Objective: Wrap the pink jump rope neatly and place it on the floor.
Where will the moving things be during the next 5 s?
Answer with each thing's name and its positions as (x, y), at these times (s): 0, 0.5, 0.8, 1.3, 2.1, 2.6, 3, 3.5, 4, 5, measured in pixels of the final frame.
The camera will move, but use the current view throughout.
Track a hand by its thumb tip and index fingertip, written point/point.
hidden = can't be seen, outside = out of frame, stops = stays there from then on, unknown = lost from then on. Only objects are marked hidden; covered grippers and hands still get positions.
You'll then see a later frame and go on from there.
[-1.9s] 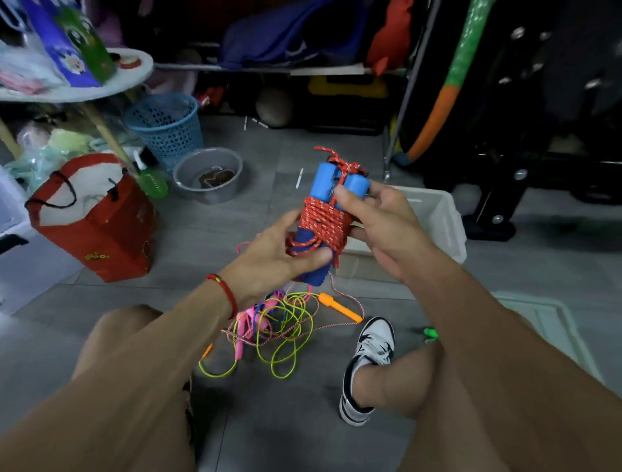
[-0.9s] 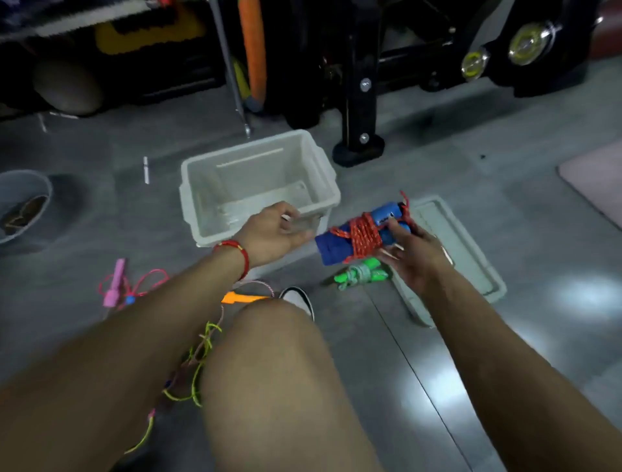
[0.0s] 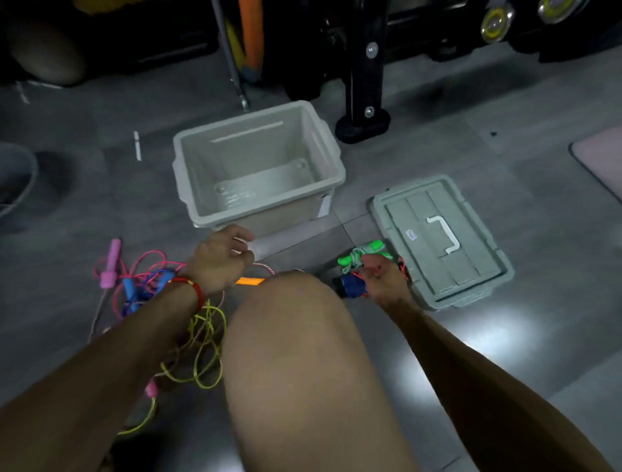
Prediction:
blue-handled jump rope with red cord: (367, 282) (308, 300) (260, 315) (143, 350) hidden hidden hidden hidden hidden hidden
pink jump rope with striped cord: (109, 277) (109, 277) (109, 277) (109, 277) (70, 260) (150, 383) (169, 400) (210, 385) (192, 392) (145, 313)
tangle of multicolored jump ropes: (170, 311) (170, 311) (170, 311) (170, 311) (170, 311) (170, 311) (170, 311) (170, 311) (170, 311) (136, 331)
left hand: (251, 259)/(257, 247) (23, 387)/(32, 366) outside outside outside outside (86, 410)/(94, 413) (120, 459)/(142, 440) (83, 415)/(91, 413) outside
right hand: (362, 273)/(357, 267) (146, 241)/(151, 241) (148, 338)/(153, 340) (124, 393)/(125, 387) outside outside/(5, 456) outside (97, 387)/(115, 393) (96, 375)/(122, 389) outside/(8, 356)

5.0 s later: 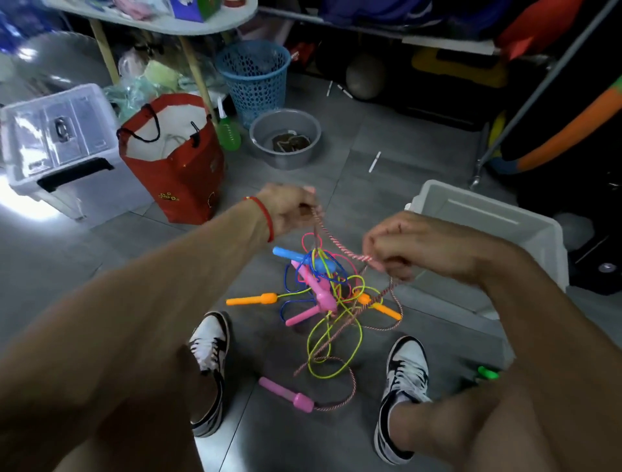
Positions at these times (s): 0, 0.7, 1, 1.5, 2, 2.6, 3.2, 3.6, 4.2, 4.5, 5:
pink jump rope with striped cord: (340, 282) (300, 275) (294, 315) (289, 309) (295, 312) (288, 308) (294, 303) (289, 295) (289, 298) (295, 307) (298, 300)
tangle of multicolored jump ropes: (321, 287) (324, 292) (317, 293) (319, 286) (320, 290) (330, 286) (332, 281) (326, 284) (339, 265) (326, 267) (333, 262)
left hand: (316, 206)/(319, 195) (296, 251)/(304, 239) (301, 221)/(309, 228) (299, 249)/(289, 229) (300, 217)/(301, 246) (309, 259)/(311, 247) (297, 271)/(296, 241) (279, 173)/(277, 195) (305, 228)/(291, 245) (321, 202)/(313, 224) (310, 248)/(297, 245)
right hand: (372, 259)/(381, 276) (322, 180)/(315, 188) (310, 257)/(304, 261) (320, 222)/(328, 232) (340, 241)/(356, 247) (312, 206)/(324, 214) (338, 216)/(343, 222) (359, 256)/(370, 261) (342, 189)/(358, 212) (332, 224)/(348, 227) (335, 206)/(348, 220)

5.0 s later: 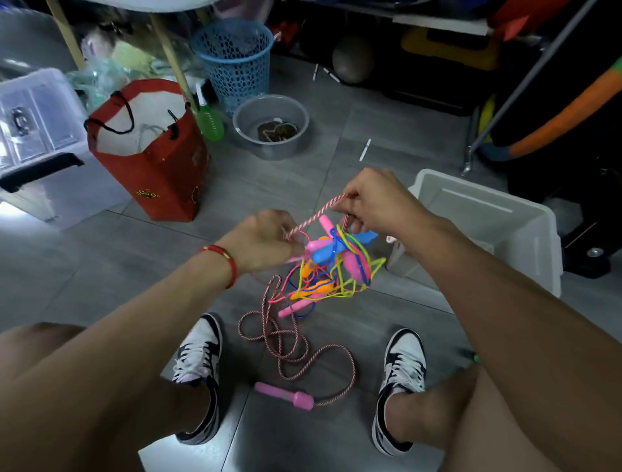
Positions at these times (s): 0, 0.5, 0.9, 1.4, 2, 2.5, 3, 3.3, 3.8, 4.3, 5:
pink jump rope with striped cord: (296, 307) (305, 302) (297, 306) (294, 294) (295, 287) (292, 289) (286, 284) (296, 285) (288, 291) (294, 281) (294, 284)
tangle of multicolored jump ropes: (332, 265) (337, 265) (328, 264) (306, 269) (326, 268) (334, 273) (337, 263) (339, 259) (332, 259) stops
left hand: (307, 250)/(293, 247) (335, 260)/(315, 251) (300, 242)/(306, 234) (284, 229)/(298, 226) (282, 231)/(269, 251) (277, 218)/(282, 214) (288, 199)/(295, 202) (325, 262)/(317, 253) (317, 249)/(315, 223) (328, 234)/(319, 228) (300, 221)/(306, 202)
right hand: (332, 204)/(346, 218) (327, 196)/(340, 213) (336, 209)/(341, 215) (303, 267)/(314, 218) (334, 252)/(327, 227) (354, 261)/(349, 238) (349, 188)/(356, 205) (345, 167)/(346, 185) (338, 165)/(337, 187) (347, 164)/(343, 185) (324, 243)/(334, 209)

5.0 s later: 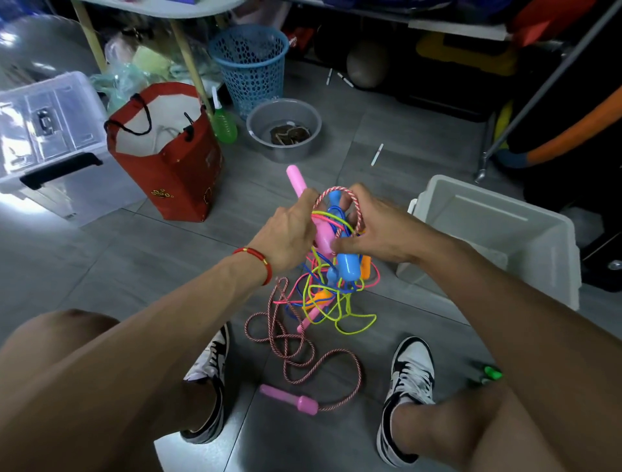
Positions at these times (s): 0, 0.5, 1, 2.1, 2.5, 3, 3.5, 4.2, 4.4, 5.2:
pink jump rope with striped cord: (301, 287) (303, 288) (298, 287) (302, 290) (294, 291) (298, 298) (306, 293) (305, 335) (292, 335) (293, 342)
tangle of multicolored jump ropes: (338, 268) (335, 268) (335, 273) (333, 276) (339, 282) (336, 288) (330, 283) (325, 303) stops
left hand: (309, 224)/(315, 206) (294, 221)/(284, 167) (301, 238)/(265, 173) (322, 208)/(316, 202) (275, 153)/(284, 178) (313, 237)/(306, 228) (323, 229)/(317, 233) (308, 320)/(316, 296) (298, 335)/(295, 344) (270, 335)/(275, 326)
right hand: (333, 247)/(344, 213) (354, 243)/(347, 241) (350, 247)/(347, 248) (371, 167)/(360, 173) (379, 207)/(388, 218) (348, 205)/(357, 213) (341, 199)/(350, 209) (322, 240)/(313, 255) (309, 243)/(297, 259) (304, 401)/(304, 409)

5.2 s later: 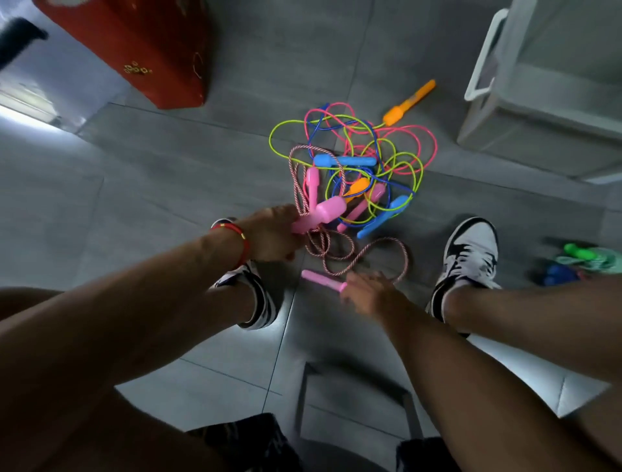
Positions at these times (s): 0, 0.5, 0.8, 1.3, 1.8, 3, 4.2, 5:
pink jump rope with striped cord: (330, 238) (321, 233) (381, 204) (462, 144) (370, 0) outside (400, 253) (323, 111)
left hand: (302, 235)/(306, 224) (322, 238)/(325, 240) (358, 239)/(378, 218) (411, 201)/(417, 210) (360, 103)/(383, 112) outside (313, 262)/(312, 247) (310, 160)/(315, 169)
right hand: (348, 293)/(349, 299) (372, 235)/(371, 231) (465, 185)/(494, 115) outside/(505, 41) outside outside/(379, 71) (383, 185)/(408, 157) (365, 181)/(382, 229)

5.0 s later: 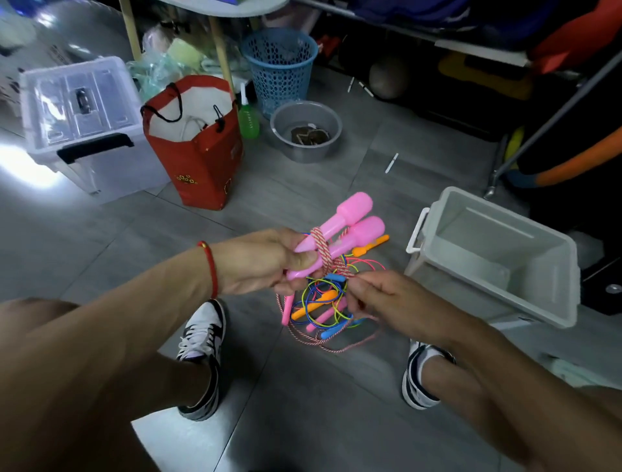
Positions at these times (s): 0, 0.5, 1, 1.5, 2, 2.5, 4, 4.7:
pink jump rope with striped cord: (330, 241) (318, 253) (355, 334) (349, 255) (324, 239) (333, 269) (330, 244) (340, 264)
left hand: (319, 263)/(320, 268) (305, 260)/(300, 258) (327, 323)/(341, 310) (344, 278)/(336, 280) (328, 250)/(310, 270) (335, 282)/(316, 276) (344, 247)/(315, 271) (349, 284)/(338, 258)
right hand: (347, 280)/(352, 311) (367, 298)/(369, 298) (355, 249)/(371, 258) (364, 282)/(367, 283) (346, 270)/(348, 289) (354, 281)/(356, 307) (353, 273)/(357, 309) (366, 291)/(366, 322)

